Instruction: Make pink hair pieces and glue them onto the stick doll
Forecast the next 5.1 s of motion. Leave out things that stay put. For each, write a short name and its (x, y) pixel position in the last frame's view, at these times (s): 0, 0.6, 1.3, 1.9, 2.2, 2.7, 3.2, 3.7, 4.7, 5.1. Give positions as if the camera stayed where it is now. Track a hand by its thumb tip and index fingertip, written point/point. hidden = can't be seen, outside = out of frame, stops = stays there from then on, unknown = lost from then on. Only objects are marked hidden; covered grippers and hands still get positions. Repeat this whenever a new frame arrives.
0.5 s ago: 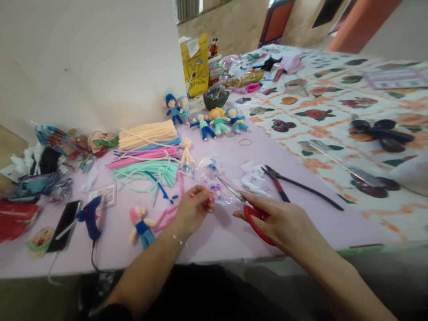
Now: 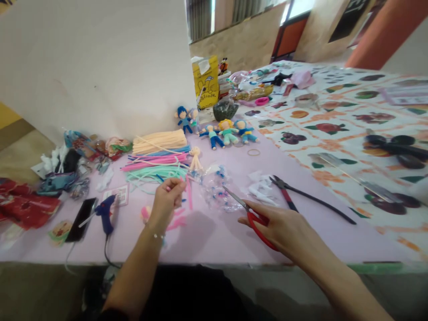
red-handled scissors: (251, 215) (251, 215) (254, 214) (257, 213) (256, 215) (246, 223) (242, 223) (240, 222) (245, 218) (242, 219)
short pink pipe cleaner piece: (171, 187) (164, 200) (169, 204) (173, 207) stops
short pink pipe cleaner piece: hidden hidden (193, 202) (220, 199) (219, 200) (220, 204) (219, 204) (219, 203) stops
left hand: (188, 180)/(180, 187) (172, 203)/(169, 200) (206, 198)/(212, 205) (231, 198)/(232, 201) (228, 201)/(217, 204) (229, 203)/(219, 209) (232, 206)/(222, 212) (230, 206)/(221, 210) (228, 202)/(218, 207) (227, 202)/(219, 208)
right hand: (241, 210)/(238, 201) (243, 213)/(238, 202) (244, 213)/(244, 200) (246, 212)/(242, 197) (244, 214)/(238, 199) (233, 223)/(228, 204) (234, 219)/(225, 204) (233, 219)/(224, 204) (235, 217)/(230, 202) (231, 218)/(227, 201)

